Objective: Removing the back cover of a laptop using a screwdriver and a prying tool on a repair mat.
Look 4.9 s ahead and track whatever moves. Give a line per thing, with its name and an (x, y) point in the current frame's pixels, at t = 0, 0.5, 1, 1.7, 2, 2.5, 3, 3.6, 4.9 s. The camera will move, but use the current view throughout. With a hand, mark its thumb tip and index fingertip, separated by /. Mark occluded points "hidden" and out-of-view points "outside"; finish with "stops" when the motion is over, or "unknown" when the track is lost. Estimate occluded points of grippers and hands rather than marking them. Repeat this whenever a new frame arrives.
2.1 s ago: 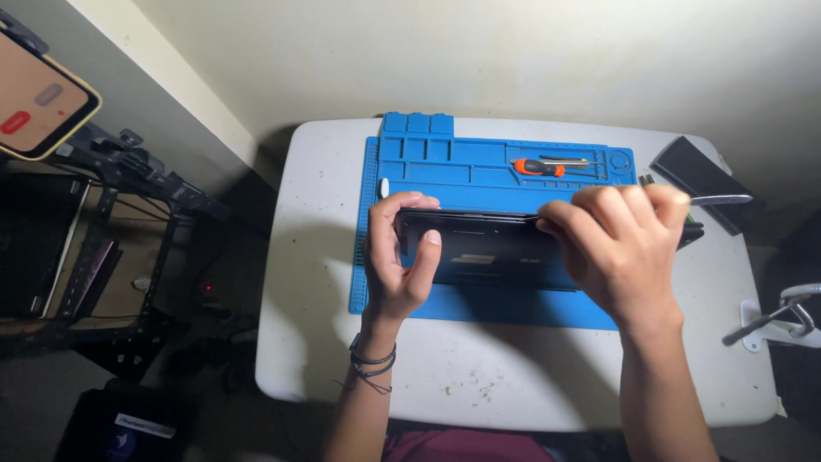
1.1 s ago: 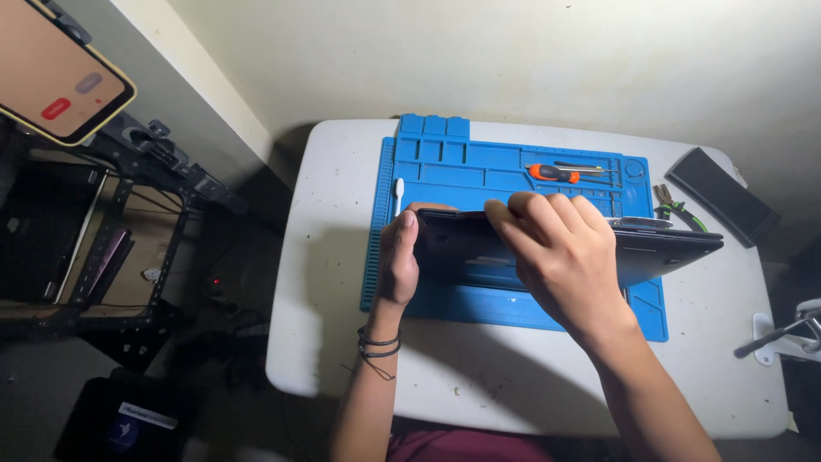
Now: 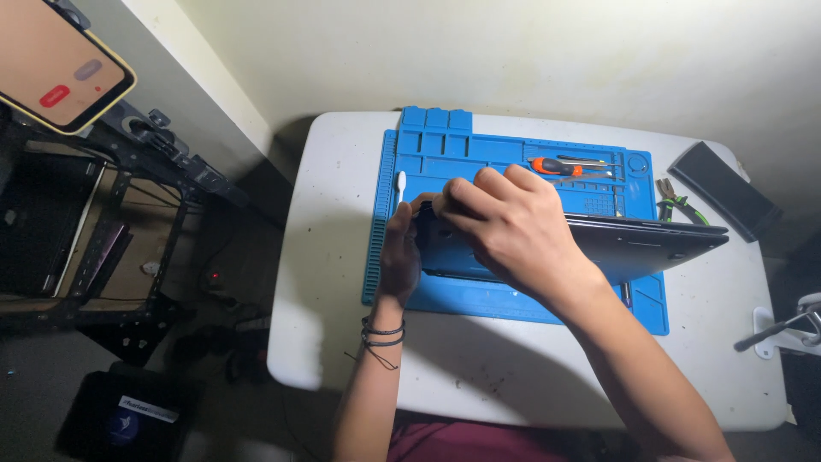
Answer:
metal prying tool: (494, 190) (495, 198) (491, 212) (482, 217) (483, 216) (519, 215) (640, 223) (694, 221) (793, 245)
left hand: (395, 206)/(450, 215) (407, 204)/(450, 213) (408, 206)/(450, 198) (411, 212)/(444, 206) (414, 211)/(445, 201) (412, 203)/(451, 194) (411, 203)/(445, 199) (513, 235)/(516, 215) (515, 230)/(518, 217)
right hand: (454, 203)/(456, 215) (439, 220)/(447, 225) (434, 226)/(439, 213) (445, 226)/(442, 218) (445, 223)/(445, 220) (444, 239)/(459, 205) (567, 227)/(565, 220) (637, 206)/(603, 206) (721, 237)/(689, 217)

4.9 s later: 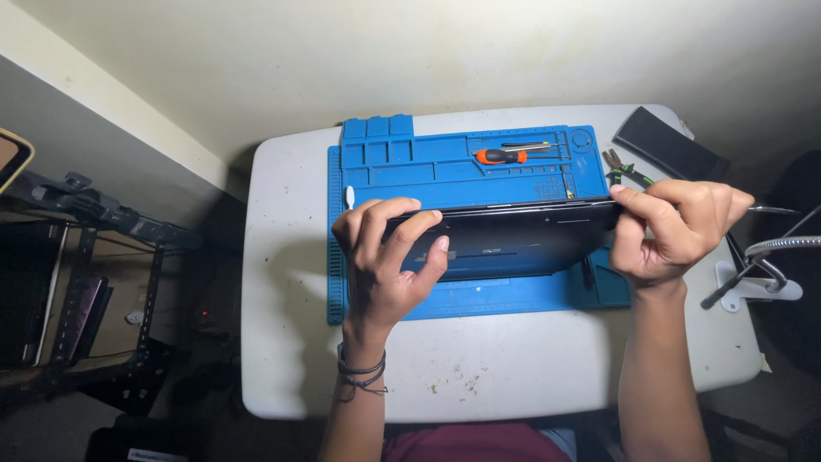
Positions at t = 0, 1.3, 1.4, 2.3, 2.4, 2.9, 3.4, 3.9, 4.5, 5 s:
black laptop: (494, 240) (485, 238) (482, 238) (464, 233) (471, 234) (471, 230) (475, 227) (480, 225) (486, 222) (479, 224)
metal prying tool: (712, 204) (718, 199) (699, 199) (644, 194) (648, 193) (664, 189) (682, 186) (709, 185) (690, 196) (719, 179)
left hand: (438, 234)/(438, 221) (344, 224)/(377, 212) (343, 227)/(376, 219) (319, 220)/(350, 213) (330, 227)/(359, 220) (339, 214)/(356, 192) (452, 225)/(460, 204) (451, 217)/(458, 199) stops
right hand: (647, 206)/(614, 191) (650, 210)/(632, 199) (642, 209)/(628, 200) (616, 193)/(598, 195) (627, 188)/(607, 191) (623, 185)/(604, 186) (617, 191)/(590, 179) (626, 189)/(604, 180) (654, 196)/(634, 182) (631, 197)/(595, 178)

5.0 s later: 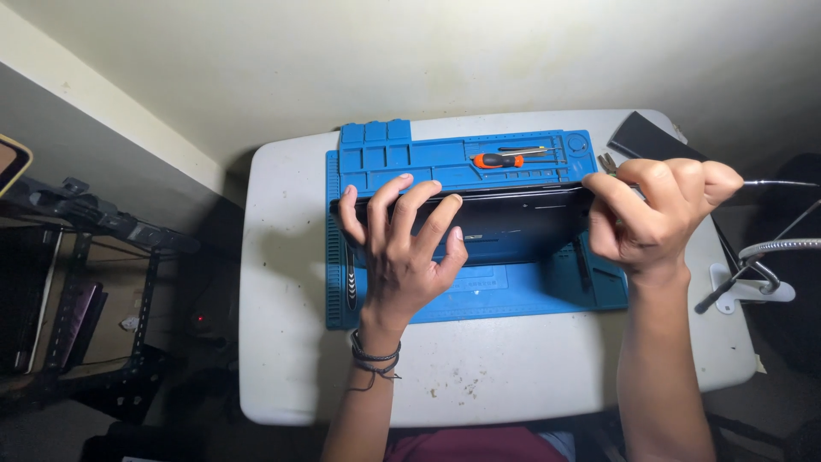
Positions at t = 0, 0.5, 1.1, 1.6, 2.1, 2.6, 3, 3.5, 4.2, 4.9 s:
metal prying tool: (712, 184) (721, 170) (720, 163) (705, 163) (701, 169) (657, 192) (652, 190) (682, 190) (692, 201) (573, 171)
left hand: (450, 223)/(456, 204) (448, 224)/(455, 206) (449, 228)/(456, 206) (446, 223)/(454, 196) (451, 226)/(453, 203) (452, 221)/(453, 201) (442, 232)/(449, 212) (408, 221)/(403, 199) (437, 216)/(380, 195) (441, 219)/(387, 198)
right hand: (627, 202)/(591, 183) (635, 189)/(618, 184) (626, 192)/(614, 194) (641, 181)/(614, 178) (647, 186)/(621, 191) (620, 205)/(615, 209) (622, 191)/(601, 194) (630, 186)/(627, 186) (639, 182)/(641, 189) (524, 176)/(511, 186)

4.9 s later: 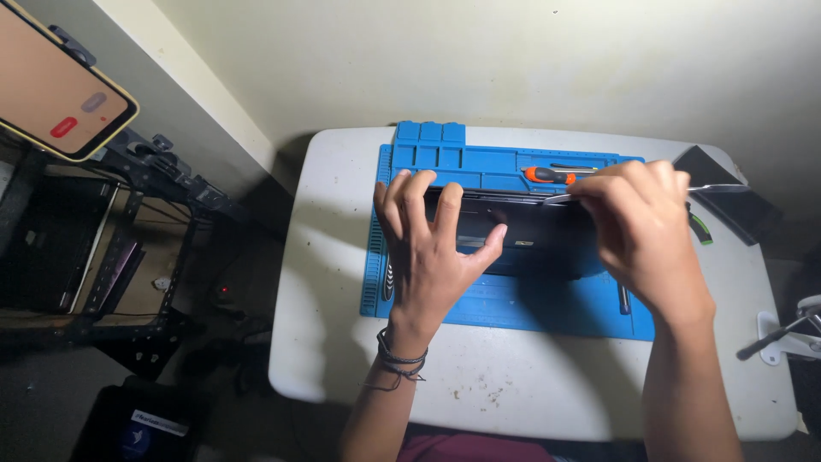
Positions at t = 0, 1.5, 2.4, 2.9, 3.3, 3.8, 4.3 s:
black laptop: (529, 235) (525, 240) (534, 241) (534, 237) (529, 239) (519, 232) (526, 213)
metal prying tool: (645, 193) (523, 164) (504, 156) (498, 163) (650, 174) (700, 207) hidden
left hand: (500, 222)/(455, 193) (498, 229)/(480, 205) (518, 245)/(479, 213) (499, 231)/(478, 212) (510, 233)/(486, 210) (436, 229)/(393, 185) (400, 201)/(400, 172)
right hand: (591, 191)/(576, 199) (479, 188)/(436, 180) (456, 183)/(442, 191) (433, 191)/(441, 198) (574, 146)/(584, 145) (658, 187)/(637, 203) (651, 191)/(674, 149)

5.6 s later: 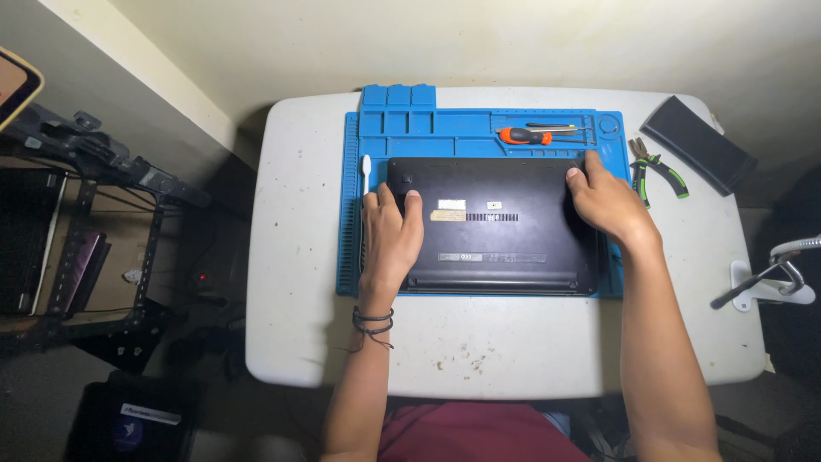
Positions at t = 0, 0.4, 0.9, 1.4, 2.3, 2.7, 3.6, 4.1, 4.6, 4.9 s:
metal prying tool: (622, 205) (620, 205) (614, 200) (608, 194) (610, 176) (610, 179) (585, 168) (490, 160) (472, 148) (477, 150)
left hand: (410, 193)/(382, 188) (409, 185)/(380, 180) (416, 193)/(379, 183) (419, 195)/(382, 182) (521, 282)/(502, 197) (516, 288)/(524, 223) (430, 170)/(427, 161) (423, 159)/(425, 157) (388, 138)/(403, 133) (356, 138)/(377, 139)
right hand: (566, 172)/(586, 156) (570, 164)/(586, 157) (563, 165)/(582, 161) (556, 160)/(583, 159) (550, 149)/(583, 158) (549, 147)/(580, 160) (524, 151)/(545, 157) (426, 156)/(450, 156) (425, 149)/(456, 158) (427, 149)/(452, 160)

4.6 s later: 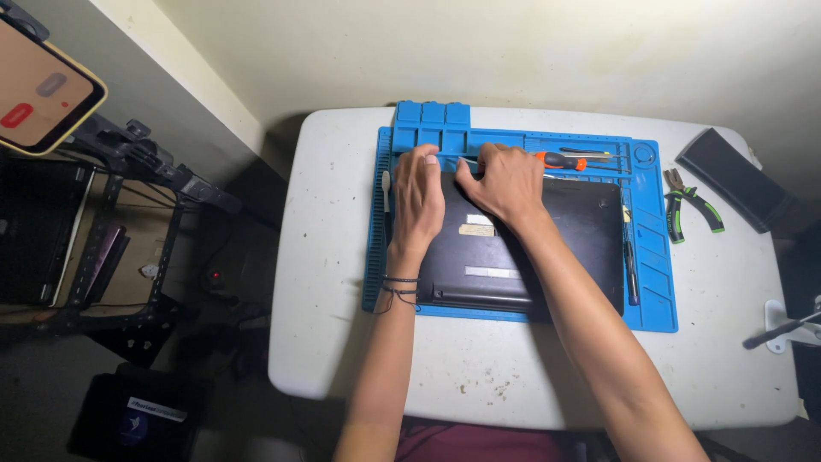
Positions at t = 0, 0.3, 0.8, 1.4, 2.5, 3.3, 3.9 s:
black laptop: (516, 243) (515, 244) (513, 242) (514, 243) (506, 243) (529, 235) (549, 193)
metal prying tool: (507, 167) (512, 169) (517, 170) (516, 167) (602, 190) (666, 191) hidden
left hand: (429, 155)/(441, 150) (398, 154)/(415, 154) (394, 155)/(414, 156) (392, 157)/(412, 161) (428, 178)/(419, 164) (445, 164)/(428, 158) (415, 169)/(425, 152)
right hand: (459, 165)/(489, 176) (462, 166)/(486, 177) (450, 163)/(481, 177) (461, 165)/(480, 176) (548, 169)/(564, 170) (633, 164)/(631, 194) (695, 169)/(682, 163)

